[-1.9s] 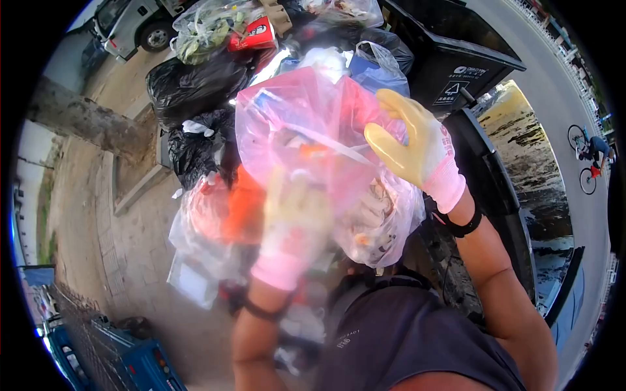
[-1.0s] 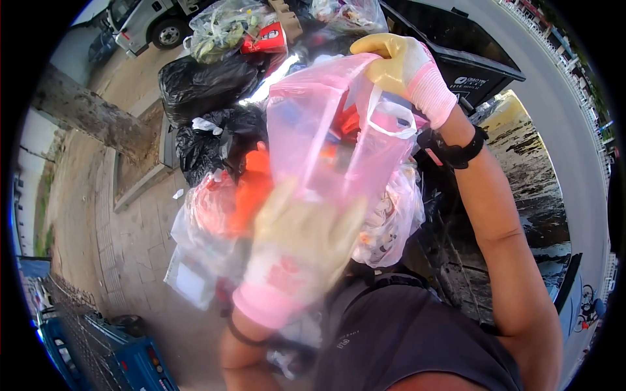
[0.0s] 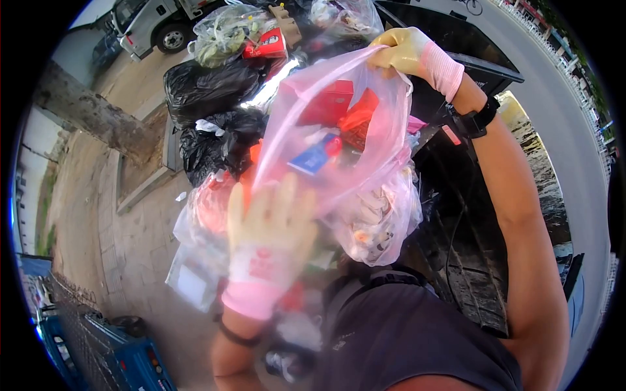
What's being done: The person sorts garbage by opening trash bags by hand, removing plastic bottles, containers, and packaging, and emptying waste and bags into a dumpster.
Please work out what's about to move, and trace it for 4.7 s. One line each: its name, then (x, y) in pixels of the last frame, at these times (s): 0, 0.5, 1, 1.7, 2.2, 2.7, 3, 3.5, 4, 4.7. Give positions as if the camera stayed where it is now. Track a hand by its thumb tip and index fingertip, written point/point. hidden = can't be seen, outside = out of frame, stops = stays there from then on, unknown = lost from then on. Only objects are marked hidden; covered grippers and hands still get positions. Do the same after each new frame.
pink plastic bag: (335, 132) (345, 148) (343, 155) (328, 127) (336, 154) (342, 146) (340, 145) (325, 164) (316, 164) (321, 180)
flat red box: (328, 103) (328, 103) (318, 125) (301, 224) (180, 267) (231, 322) (211, 308) (202, 272) stops
blue toothpaste tube: (315, 155) (315, 155) (315, 155) (315, 155) (315, 155) (315, 155) (315, 155) (315, 155) (324, 159) (304, 238)
left hand: (305, 226)/(307, 192) (322, 127)/(321, 96) (300, 141)/(302, 110) (276, 283)/(248, 290) (199, 323)/(187, 324) (238, 346)/(242, 346) (211, 332)/(221, 332) (183, 318)/(176, 324) (327, 175)/(315, 162) (264, 289)/(264, 262)
right hand: (371, 60)/(369, 58) (359, 87)/(349, 80) (346, 88)/(341, 86) (342, 86)/(337, 83) (359, 85)/(348, 81) (363, 90)/(357, 83) (362, 89)/(356, 84) (350, 98)/(342, 90) (344, 102)/(334, 91) (341, 105)/(327, 91)

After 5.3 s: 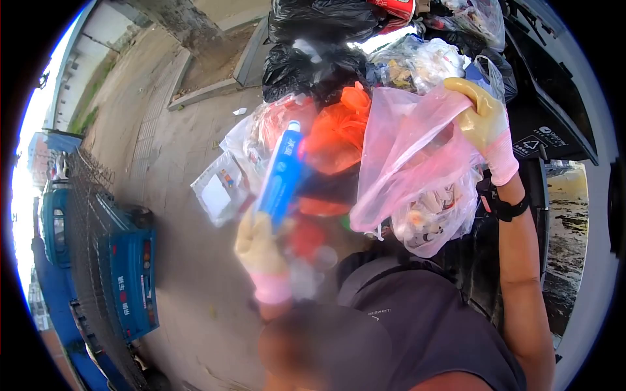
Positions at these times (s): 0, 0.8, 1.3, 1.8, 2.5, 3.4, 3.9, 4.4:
pink plastic bag: (413, 152) (444, 143) (445, 129) (436, 138) (453, 148) (410, 152) (426, 149) (443, 142)
small clear bottle with orange trim: hidden hidden hidden (435, 154) (388, 189) (251, 224) (266, 218) (300, 207)
left hand: (261, 213)/(265, 203) (438, 156)/(448, 141) (440, 167)/(440, 142) (451, 175)/(457, 151) (369, 230)/(368, 136) (237, 227)/(232, 228) (429, 160)/(434, 152) (427, 133)/(428, 121)
right hand: (460, 100)/(451, 84) (478, 103)/(465, 82) (482, 104)/(473, 84) (477, 154)/(473, 141) (498, 129)/(497, 118) (480, 113)/(477, 97) (477, 116)/(472, 101) (492, 115)/(487, 105)

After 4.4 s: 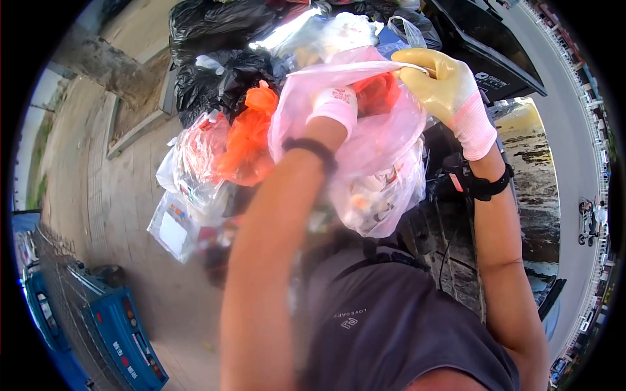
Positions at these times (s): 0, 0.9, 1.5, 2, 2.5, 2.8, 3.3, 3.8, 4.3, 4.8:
pink plastic bag: (352, 117) (352, 107) (353, 105) (340, 111) (350, 107) (384, 80) stops
clear soap bottle with green label: hidden (356, 99) (364, 105) (366, 110) (378, 140) (383, 119) (466, 163) (520, 182) (540, 193) (553, 188)
green pump cap with white tube: hidden hidden hidden (397, 108) (419, 112) (392, 52) (458, 100) (527, 129) (547, 155) (558, 159)
left hand: (346, 112)/(345, 99) (356, 110)/(350, 84) (377, 120)/(370, 92) (381, 130)/(366, 96) (380, 141)/(377, 113) (359, 124)/(377, 103) (440, 173)/(431, 145) (532, 142)/(526, 145) (556, 170)/(548, 169) (567, 168)/(560, 167)
right hand: (407, 70)/(399, 61) (382, 128)/(402, 96) (400, 119)/(397, 116) (405, 116)/(399, 111) (421, 101)/(423, 92) (465, 157)/(490, 126) (469, 191)/(483, 145) (535, 186)/(513, 166) (544, 177)/(535, 182) (560, 191)/(545, 173)

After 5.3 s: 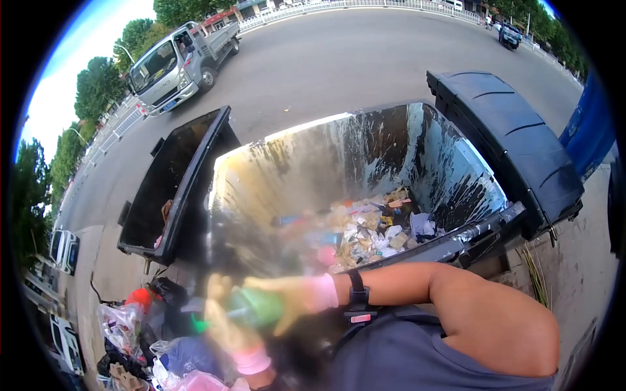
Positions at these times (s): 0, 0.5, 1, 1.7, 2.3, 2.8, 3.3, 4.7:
clear soap bottle with green label: (254, 306) (291, 268) (295, 256) (295, 256) (302, 255) (298, 248) (299, 248) (324, 210)
green pump cap with white tube: (205, 323) (236, 277) (243, 268) (250, 273) (256, 267) (249, 264) (250, 259) (229, 294)
left hand: (209, 306)/(218, 286) (245, 256)/(258, 241) (248, 247)/(265, 235) (251, 249)/(271, 241) (265, 253)/(273, 249) (252, 250)/(268, 249) (258, 245)/(269, 246) (224, 283)/(235, 276)
right hand: (251, 282)/(242, 299) (294, 239)/(282, 266) (305, 226)/(291, 249) (299, 252)/(292, 240) (306, 239)/(292, 250) (304, 247)/(298, 224) (309, 218)/(295, 233) (321, 212)/(316, 183)

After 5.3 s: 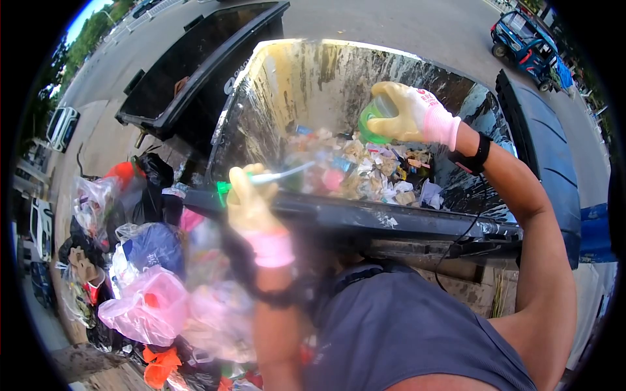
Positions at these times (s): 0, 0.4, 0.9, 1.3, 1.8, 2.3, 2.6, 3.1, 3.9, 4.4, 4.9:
clear soap bottle with green label: (377, 121) (369, 118) (379, 121) (392, 125) (393, 139) (400, 173) (400, 172) (400, 161) (401, 179) (404, 175) (384, 145)
green pump cap with white tube: (235, 187) (231, 189) (232, 190) (244, 181) (245, 179) (237, 186) (233, 189) (232, 192) (229, 194) stops
left hand: (234, 171)/(250, 168) (230, 175)/(244, 170) (230, 176)/(244, 170) (236, 170)/(254, 165) (239, 163)/(258, 161) (231, 173)/(250, 168) (229, 176)/(246, 171) (227, 179)/(244, 174) stops
right hand: (376, 122)/(381, 91) (369, 120)/(374, 86) (376, 132)/(382, 102) (388, 139)/(396, 113) (394, 151)/(400, 129) (393, 185)/(392, 157) (394, 181)/(399, 159) (394, 177)/(401, 159) (393, 179)/(397, 160) (394, 177)/(395, 157) (388, 141)/(386, 125)

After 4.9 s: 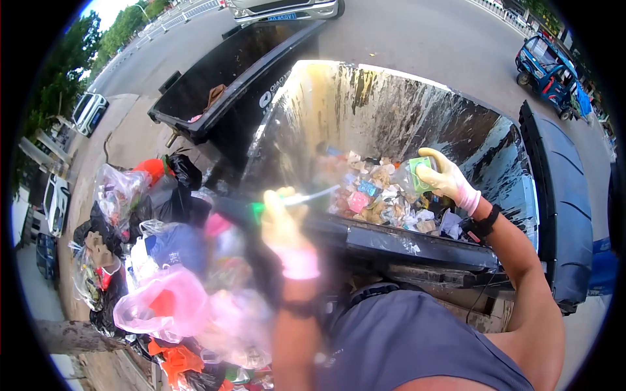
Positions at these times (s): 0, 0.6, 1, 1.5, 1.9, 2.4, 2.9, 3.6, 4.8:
clear soap bottle with green label: (415, 176) (391, 179) (388, 178) (400, 183) (393, 186) (389, 183) (365, 197) (353, 210) (336, 212)
green pump cap with white tube: (268, 206) (289, 196) (290, 198) (282, 210) (286, 209) (283, 207) (309, 201) (293, 204) (278, 207)
left hand: (267, 195)/(283, 191) (292, 182)/(307, 181) (293, 182)/(310, 181) (285, 195)/(298, 193) (289, 194)/(302, 193) (284, 194)/(298, 192) (316, 192)/(334, 184) (309, 198)/(325, 186) (287, 207)/(285, 194)
right hand: (419, 173)/(418, 157) (402, 184)/(398, 149) (400, 182)/(397, 146) (407, 182)/(408, 159) (400, 186)/(398, 158) (400, 184)/(397, 153) (373, 208)/(381, 163) (367, 179)/(348, 210) (348, 194)/(337, 202)

